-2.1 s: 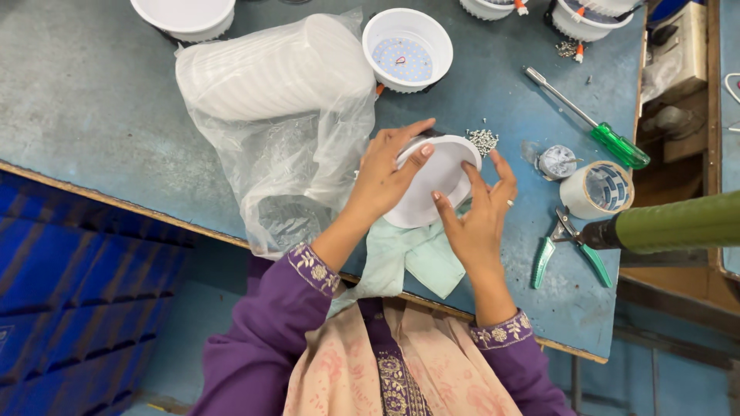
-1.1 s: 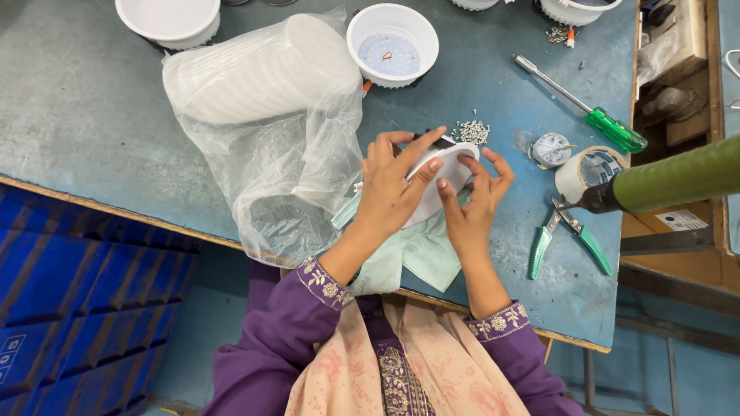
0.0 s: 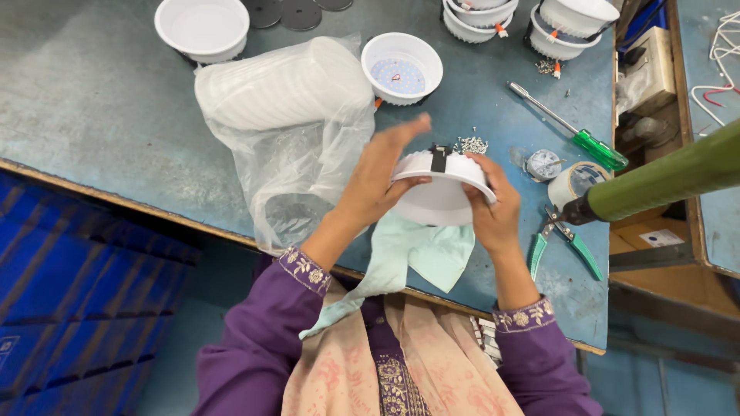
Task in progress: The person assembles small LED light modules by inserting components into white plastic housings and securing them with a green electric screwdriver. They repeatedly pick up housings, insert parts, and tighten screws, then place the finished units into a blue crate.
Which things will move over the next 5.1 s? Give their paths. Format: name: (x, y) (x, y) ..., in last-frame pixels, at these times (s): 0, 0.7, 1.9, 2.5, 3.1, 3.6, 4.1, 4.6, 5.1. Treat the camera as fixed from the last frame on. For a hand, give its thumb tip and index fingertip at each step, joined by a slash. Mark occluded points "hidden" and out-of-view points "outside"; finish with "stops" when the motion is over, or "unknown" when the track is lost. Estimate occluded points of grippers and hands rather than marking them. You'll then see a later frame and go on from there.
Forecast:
white round light housing with diffuser: (443, 185) (456, 193) (461, 193) (451, 204) (444, 193) (435, 195) (431, 193) (439, 192) (439, 191)
mint green cloth: (414, 250) (404, 239) (408, 235) (410, 248) stops
left hand: (427, 186)/(419, 128) (385, 222)/(371, 186) (390, 233)/(378, 199) (405, 220)/(386, 184) (405, 181)/(415, 155) (399, 175)/(402, 162) (393, 171)/(392, 164) (402, 180)/(403, 164) (401, 179)/(395, 164)
right hand: (466, 183)/(471, 160) (474, 220)/(459, 208) (521, 199)/(511, 182) (494, 195)/(486, 183) (482, 189)/(485, 171) (471, 192)/(474, 174) (470, 205)/(476, 173) (476, 193)/(481, 175) (462, 195)/(477, 173)

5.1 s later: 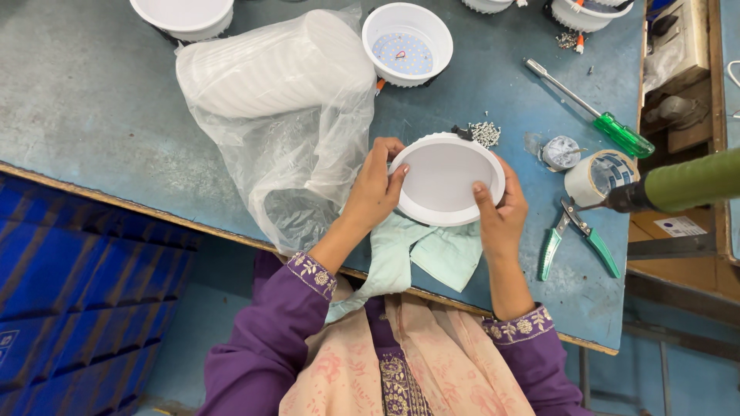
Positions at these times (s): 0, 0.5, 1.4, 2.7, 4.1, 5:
white round light housing with diffuser: (446, 179) (449, 182) (445, 185) (451, 232) (467, 239) (471, 237)
left hand: (406, 166)/(399, 150) (421, 199)/(408, 149) (436, 175)/(449, 134) (422, 225)/(471, 188) (447, 229)/(492, 184) (458, 227)/(493, 177)
right hand: (471, 183)/(487, 159) (446, 201)/(477, 168) (459, 182)/(470, 151) (469, 204)/(472, 205) (485, 247)/(487, 234) (480, 241)/(498, 235)

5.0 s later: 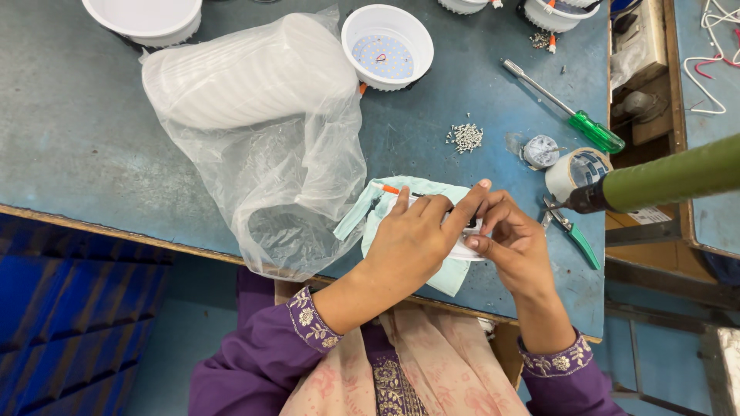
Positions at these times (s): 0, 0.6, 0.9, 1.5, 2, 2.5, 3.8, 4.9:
white round light housing with diffuser: (460, 239) (461, 233) (461, 227) (461, 220) (464, 222) (466, 222) (464, 218) (453, 233)
green electric screwdriver: (668, 177) (703, 199) outside (669, 301) (655, 286) (650, 281) (621, 216) (661, 225)
left hand: (447, 230)/(481, 181) (433, 224)/(477, 177) (434, 216)/(478, 171) (431, 211)/(471, 162) (435, 210)/(475, 161) (438, 210)/(477, 160) (438, 209)/(473, 154) (420, 223)/(465, 175)
right hand: (469, 242)/(485, 234) outside/(726, 142) outside outside/(712, 313) outside/(695, 292) outside/(688, 283) outside/(667, 213) outside/(676, 230)

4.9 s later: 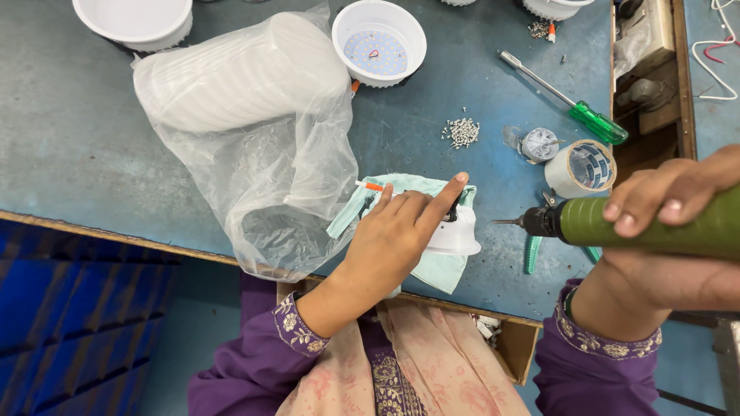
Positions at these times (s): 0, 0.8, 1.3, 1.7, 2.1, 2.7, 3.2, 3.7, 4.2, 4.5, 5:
green electric screwdriver: (647, 222) (680, 166) stops
left hand: (416, 222)/(458, 173) (410, 224)/(452, 171) (413, 218)/(453, 168) (431, 226)/(471, 177) (451, 234)/(481, 181) (447, 232)/(476, 177) (442, 226)/(472, 174) (455, 229)/(475, 176) (444, 223)/(472, 174) stops
right hand: outside/(678, 224) (467, 246)/(468, 233) (464, 237)/(470, 227) (487, 259)/(493, 251) (466, 239)/(471, 228) (465, 240)/(466, 226) (468, 234)/(469, 223) (451, 232)/(464, 222) (467, 234)/(461, 224) (467, 233)/(459, 230) (464, 235)/(462, 223)

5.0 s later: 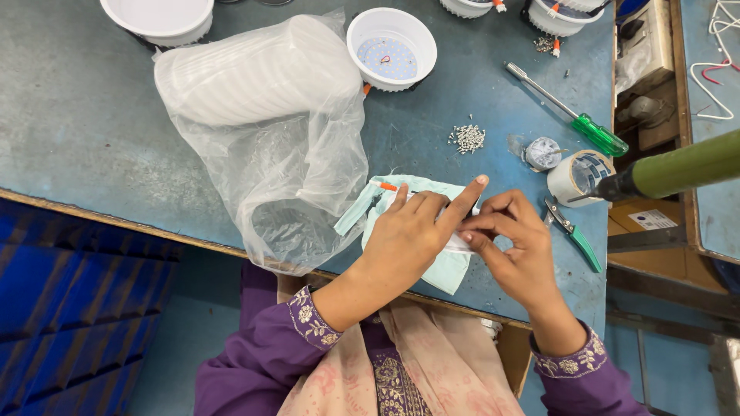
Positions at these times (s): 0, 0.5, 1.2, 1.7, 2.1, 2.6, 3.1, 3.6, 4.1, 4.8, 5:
white round light housing with diffuser: (457, 236) (456, 234) (456, 231) (457, 227) (459, 226) (462, 224) (463, 224) (464, 224) (462, 218) (459, 214) (459, 212)
green electric screwdriver: (682, 166) (682, 166) (682, 166) (682, 166) (679, 157) (634, 272) (625, 269) (621, 263) (616, 259) (612, 254) (613, 248)
left hand: (450, 226)/(479, 176) (450, 224)/(479, 176) (440, 221)/(476, 172) (434, 219)/(471, 171) (432, 216)/(475, 169) (435, 215)/(473, 163) (438, 215)/(473, 161) (440, 214)/(474, 162) (438, 210)/(467, 157) stops
right hand: (468, 238)/(466, 226) (465, 232)/(469, 221) (469, 231)/(474, 223) (482, 230)/(497, 228) outside/(712, 112) outside/(701, 318) outside/(684, 302) outside/(668, 290) outside/(653, 279) (737, 393)/(698, 248) outside/(701, 232)

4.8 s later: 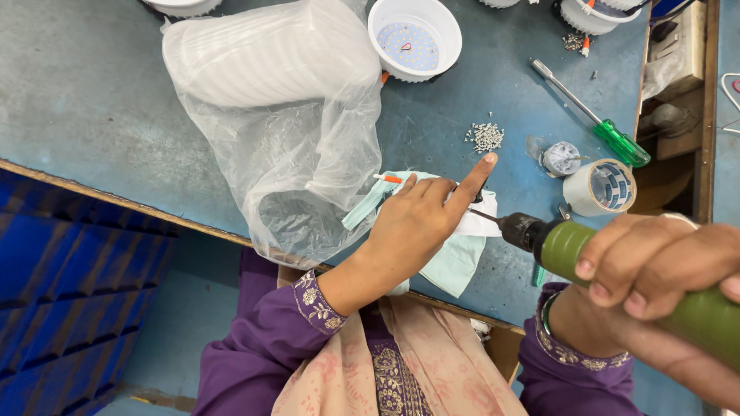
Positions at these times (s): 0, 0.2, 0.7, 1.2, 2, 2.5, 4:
white round light housing with diffuser: (473, 216) (473, 215) (472, 209) (473, 211) (471, 222) (464, 229) (392, 165)
green electric screwdriver: (631, 273) (631, 266) (628, 248) (633, 253) (649, 233) (654, 241) (689, 177)
mint green cloth: (429, 231) (429, 231) (429, 231) (429, 231) (429, 231) (429, 231) (410, 246)
left hand: (447, 205)/(486, 156) (447, 206)/(488, 155) (444, 203)/(480, 149) (444, 204)/(481, 152) (444, 211)/(488, 168) (438, 215)/(481, 177) (340, 152)/(352, 139)
right hand: outside/(727, 279) outside/(732, 262) outside/(723, 238) outside/(717, 242) outside/(684, 259) outside/(730, 221) (456, 224)/(460, 199)

